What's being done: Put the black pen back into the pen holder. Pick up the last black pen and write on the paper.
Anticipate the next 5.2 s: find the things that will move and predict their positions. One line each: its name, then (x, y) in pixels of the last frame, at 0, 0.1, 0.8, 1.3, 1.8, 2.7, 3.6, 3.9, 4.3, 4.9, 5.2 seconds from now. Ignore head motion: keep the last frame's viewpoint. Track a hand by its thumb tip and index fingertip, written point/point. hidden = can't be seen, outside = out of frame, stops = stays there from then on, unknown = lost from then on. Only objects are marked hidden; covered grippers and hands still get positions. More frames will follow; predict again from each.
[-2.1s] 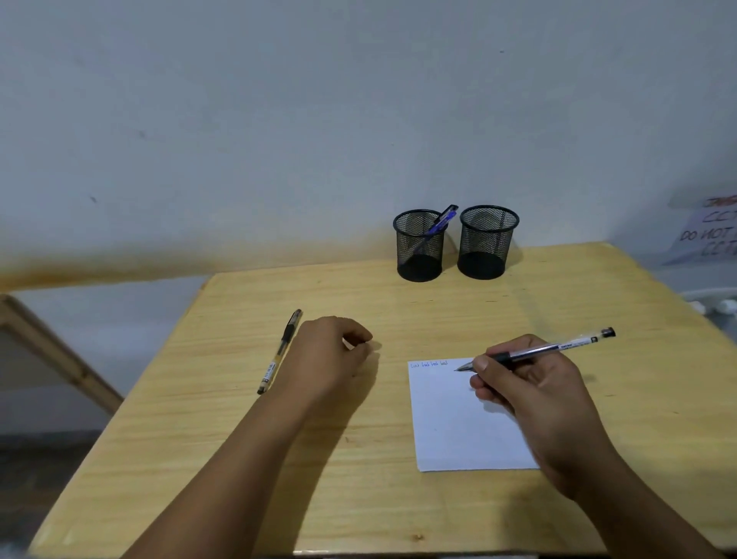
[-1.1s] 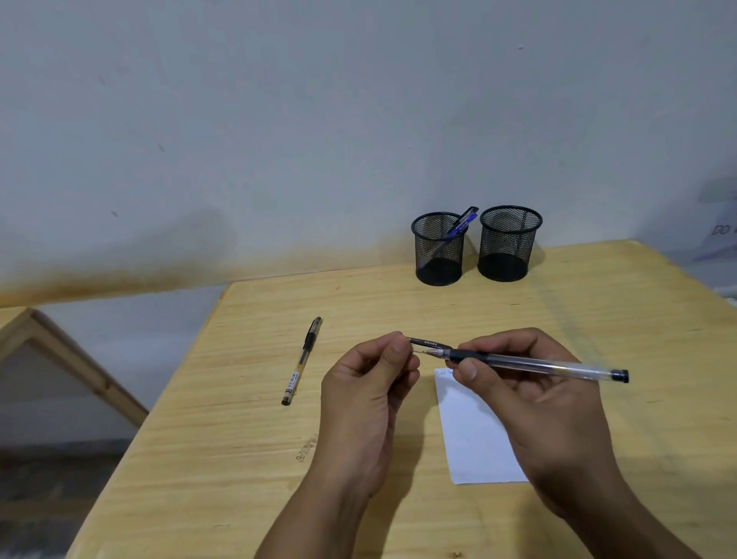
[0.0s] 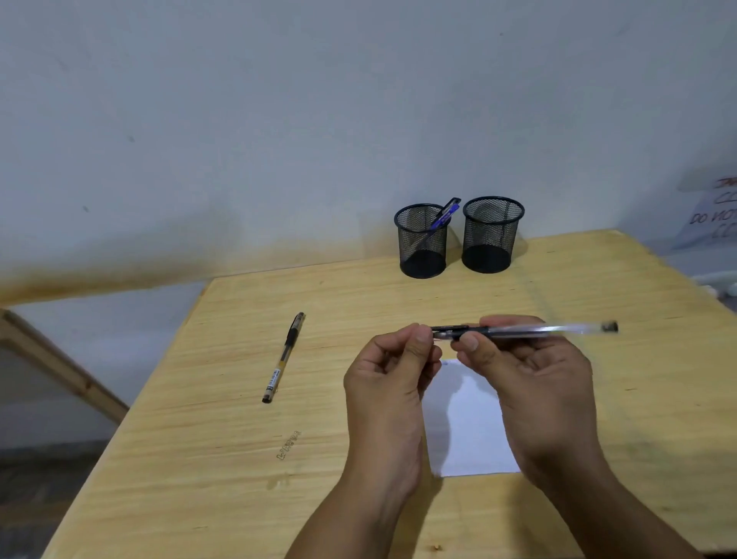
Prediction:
black pen: (522, 331) (530, 288) (541, 200) (506, 217) (501, 220) stops
black pen: (283, 357) (283, 357) (283, 357) (283, 357) (283, 357) (301, 355) (456, 358) (473, 364) (501, 358) (529, 397) (543, 360)
clear pen cap with black clip: (444, 333) (463, 320) (580, 199) (529, 200) stops
clear pen cap with black clip: (297, 323) (297, 323) (297, 323) (297, 323) (297, 323) (279, 329) (403, 352) (416, 355) (395, 342) (357, 349) (358, 346)
left hand: (432, 335)/(431, 333) (454, 331)/(454, 330) (513, 251)/(474, 246) (505, 245)/(481, 242) (411, 281)/(402, 275) (275, 335)/(292, 326) (403, 348)/(413, 345) (415, 351)/(426, 347) (397, 344)/(401, 332) (365, 353)/(361, 332) (449, 416)/(423, 347)
right hand: (467, 340)/(480, 324) (492, 317)/(496, 304) (559, 193)/(551, 198) (503, 208)/(505, 204) (482, 256)/(476, 249) (293, 376)/(289, 371) (426, 358)/(422, 356) (427, 356)/(435, 362) (479, 357)/(466, 352) (514, 366)/(496, 345) (503, 364)/(496, 327)

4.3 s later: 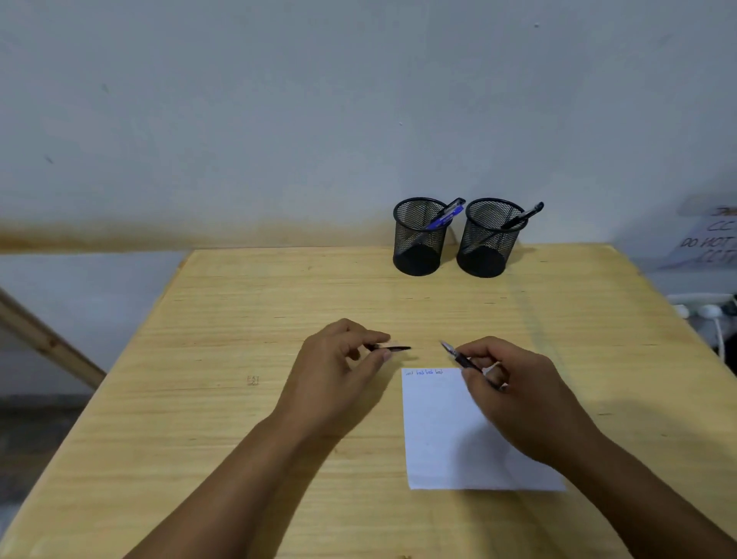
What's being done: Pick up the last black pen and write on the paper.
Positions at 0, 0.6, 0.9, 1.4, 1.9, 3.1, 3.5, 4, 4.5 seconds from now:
black pen: (488, 376) (511, 418) (531, 387) (517, 352) (516, 353) (512, 352) (513, 352) (511, 350) (534, 349)
clear pen cap with black clip: (385, 348) (345, 350) stops
left hand: (387, 351)/(392, 339) (352, 355)/(349, 332) (432, 431)/(412, 356) (452, 459)/(419, 358) stops
right hand: (468, 374)/(455, 368) (501, 386)/(485, 364) (493, 388)/(488, 347) (475, 349)/(466, 345) (460, 361)/(466, 356) (455, 361)/(465, 365) (456, 361)/(466, 365) (455, 360)/(465, 361) (474, 351)/(482, 355)

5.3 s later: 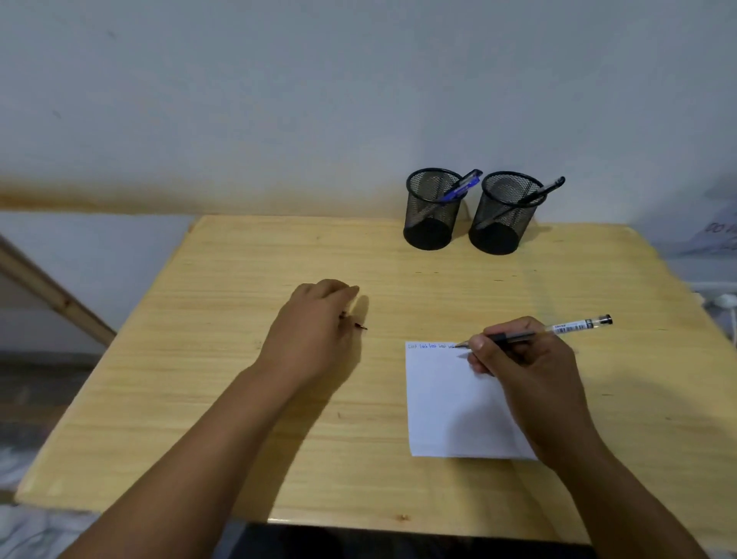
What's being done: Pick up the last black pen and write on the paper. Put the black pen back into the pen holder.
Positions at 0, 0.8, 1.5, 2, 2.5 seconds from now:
black pen: (534, 333) (531, 341) (575, 340) (621, 200) (531, 198)
clear pen cap with black clip: (350, 320) (425, 343) (501, 336) (624, 259) hidden
left hand: (348, 317)/(356, 289) (418, 347)/(425, 339) (496, 337)/(508, 334) (522, 257)/(498, 242) (520, 227)/(488, 223)
right hand: (476, 340)/(480, 341) (462, 353)/(470, 339) (509, 338)/(514, 333) (615, 227)/(615, 219) (558, 184)/(552, 187)

